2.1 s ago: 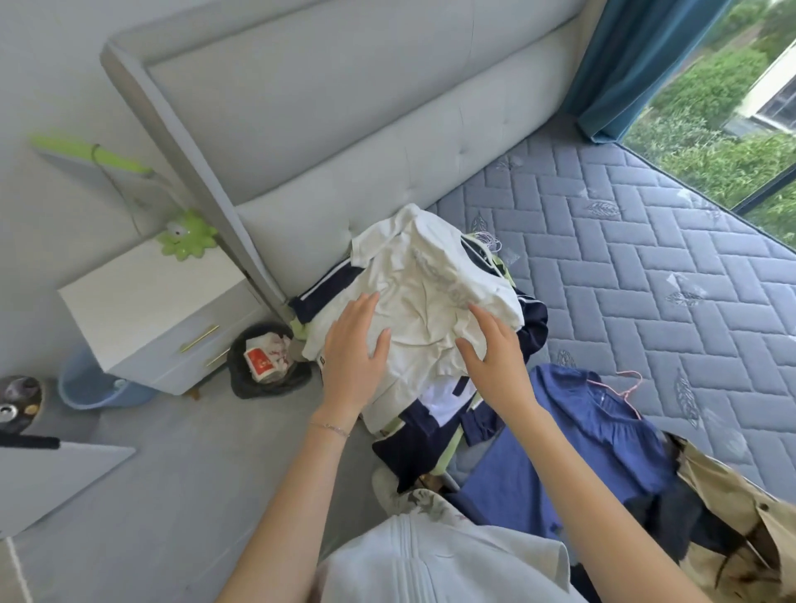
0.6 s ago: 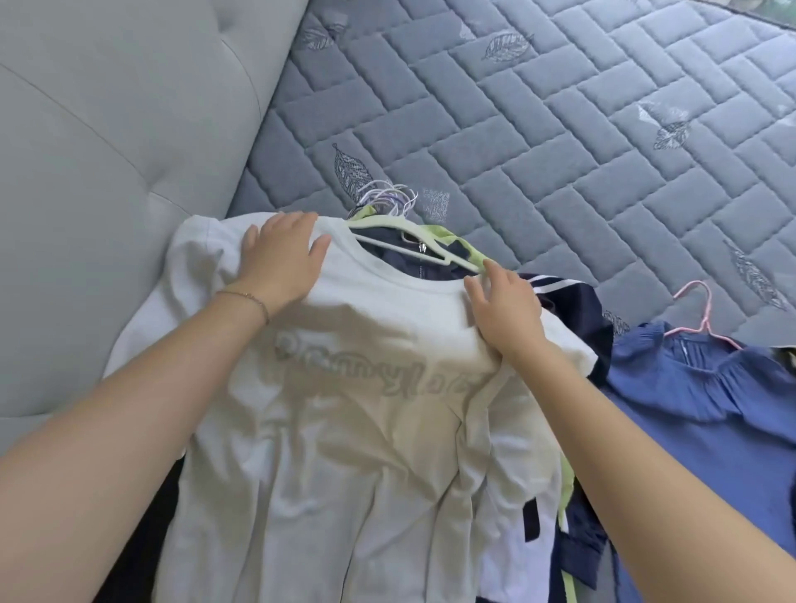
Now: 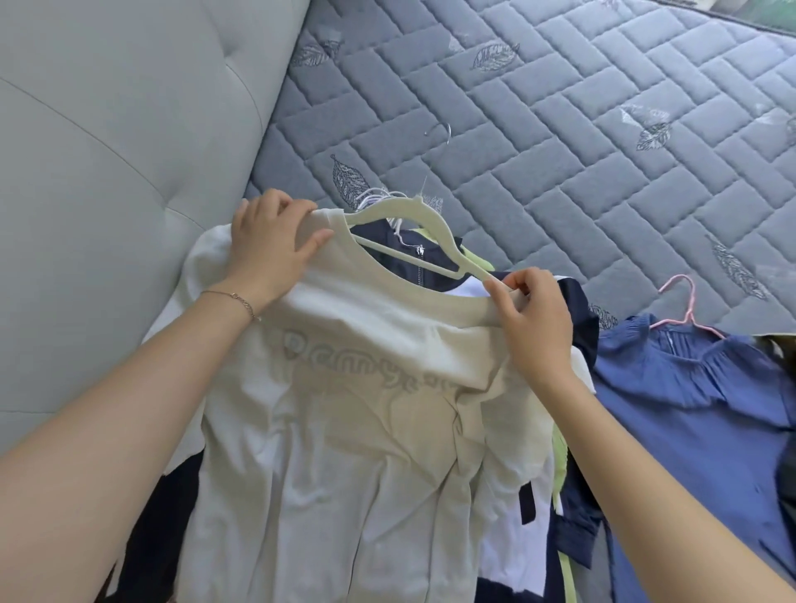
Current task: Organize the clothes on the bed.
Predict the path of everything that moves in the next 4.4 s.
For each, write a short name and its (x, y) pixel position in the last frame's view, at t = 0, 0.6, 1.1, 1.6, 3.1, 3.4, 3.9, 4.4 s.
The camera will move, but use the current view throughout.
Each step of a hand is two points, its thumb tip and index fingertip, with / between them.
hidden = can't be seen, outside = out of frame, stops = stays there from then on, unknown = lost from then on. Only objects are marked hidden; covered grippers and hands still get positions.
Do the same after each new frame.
white T-shirt on a cream hanger: (363, 410) (359, 558) hidden hidden hidden hidden outside outside
left hand: (322, 229)/(308, 212) (252, 226)/(221, 242) unknown
right hand: (492, 281)/(504, 293) (662, 326)/(654, 349) unknown

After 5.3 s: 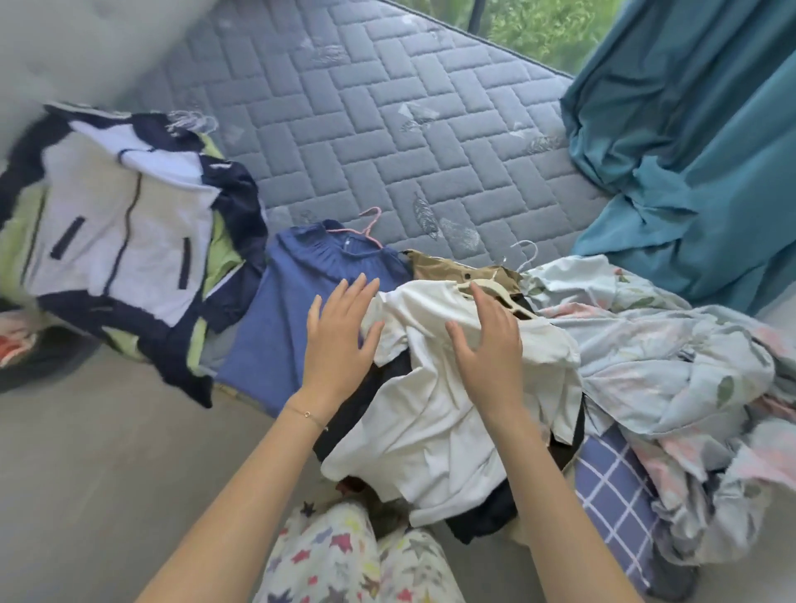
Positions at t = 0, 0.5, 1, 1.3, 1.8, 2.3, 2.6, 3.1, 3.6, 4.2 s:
white and navy zip jacket on a hanger: (131, 224) (131, 224) (131, 224) (131, 224) (131, 224) (131, 224) (131, 224) (131, 224) (139, 220) (66, 191)
left hand: (377, 319)/(374, 280) (51, 433)/(11, 390) outside outside outside outside outside (100, 116)/(108, 106) (105, 121)/(110, 115) (12, 96)/(12, 106)
right hand: (451, 324)/(471, 287) (186, 389)/(196, 333) outside outside outside outside (32, 99)/(56, 77) (160, 145)/(188, 138) (163, 141)/(190, 152) (64, 116)/(72, 132)

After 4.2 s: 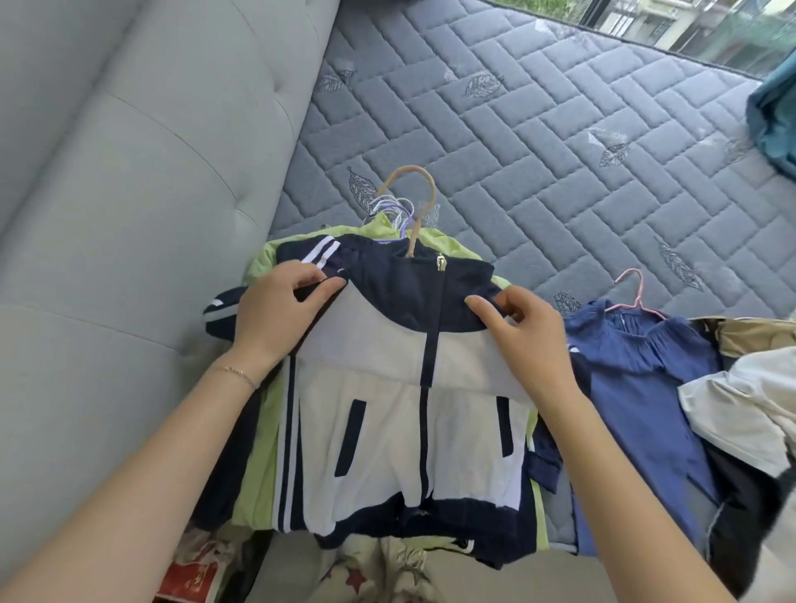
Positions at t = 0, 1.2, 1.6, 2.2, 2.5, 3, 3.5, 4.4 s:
white and navy zip jacket on a hanger: (410, 392) outside outside outside outside outside outside (737, 463)

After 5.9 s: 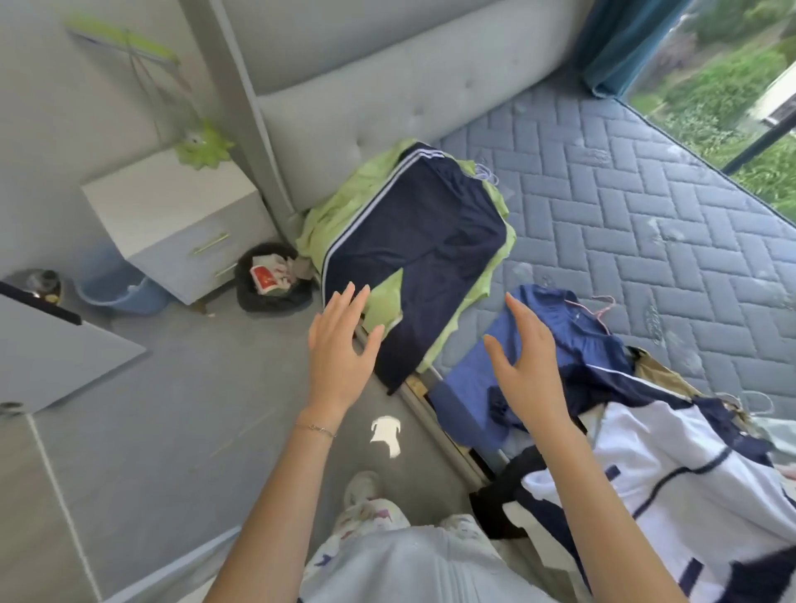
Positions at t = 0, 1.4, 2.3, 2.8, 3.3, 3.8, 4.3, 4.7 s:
navy striped track pants on a purple hanger: (417, 249) (417, 249) (420, 247) (411, 251) (406, 233) (404, 214) (430, 287) (480, 326)
left hand: (375, 321)/(363, 284) (398, 108)/(401, 98) (442, 158)/(439, 155) (432, 171)/(425, 166) (416, 147)/(409, 145) (406, 115)/(397, 118) (429, 189)/(419, 185) (486, 228)/(472, 226)
right hand: (484, 331)/(501, 292) (450, 134)/(469, 119) (471, 190)/(486, 190) (467, 191)/(472, 199) (457, 171)/(460, 180) (454, 153)/(453, 168) (500, 237)/(498, 260) (577, 284)/(575, 307)

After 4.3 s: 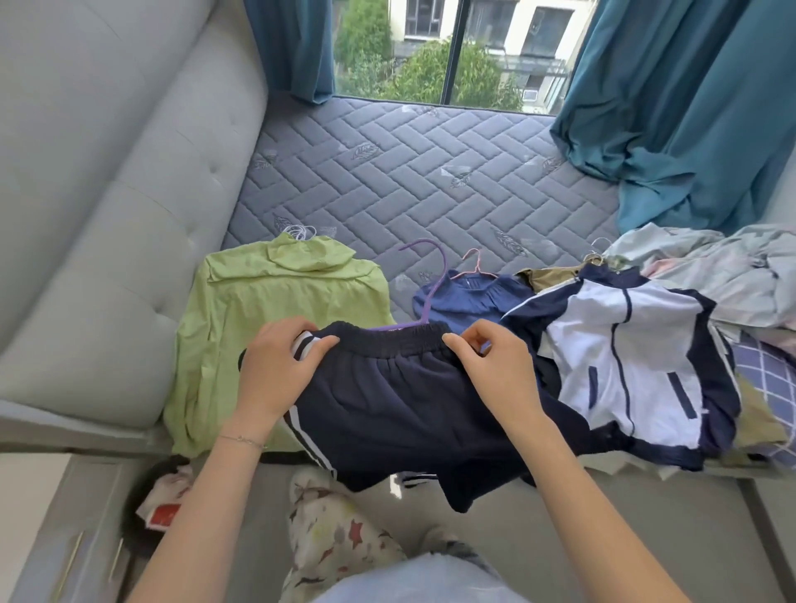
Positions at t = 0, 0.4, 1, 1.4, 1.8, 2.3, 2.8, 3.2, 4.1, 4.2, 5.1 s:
navy striped track pants on a purple hanger: (404, 410) (492, 409) (527, 330) (519, 311) (497, 338) (494, 350) (495, 326) stops
left hand: (333, 340)/(319, 343) (428, 337)/(412, 343) (466, 250)/(451, 258) (467, 229)/(457, 234) (448, 265)/(443, 264) (448, 278)/(444, 268) (442, 270)/(433, 248) (392, 278)/(370, 248) (204, 254)/(191, 225) (203, 247)/(193, 223) (248, 257)/(240, 246)
right hand: (449, 334)/(467, 355) (552, 327)/(566, 346) (575, 236)/(582, 249) (548, 222)/(555, 231) (504, 260)/(508, 263) (496, 284)/(498, 272) (503, 256)/(507, 237) (449, 266)/(449, 235) (279, 256)/(296, 224) (279, 256)/(296, 224) (306, 261)/(322, 243)

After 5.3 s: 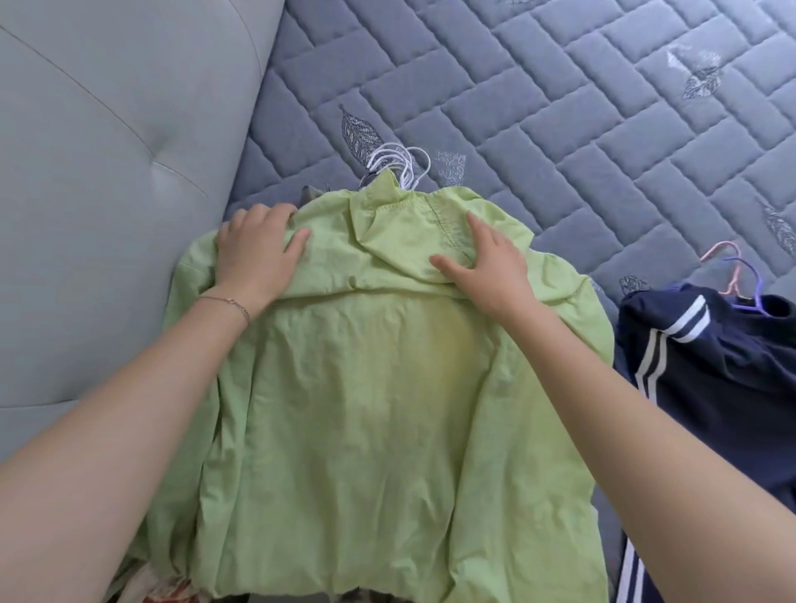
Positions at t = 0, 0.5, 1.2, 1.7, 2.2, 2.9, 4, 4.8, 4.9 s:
lime green shirt on a white hanger: (379, 392) (379, 391) (390, 446) outside outside outside outside outside outside
left hand: (303, 226)/(287, 209) (294, 229)/(277, 245) unknown
right hand: (434, 253)/(471, 211) (448, 221)/(469, 211) unknown

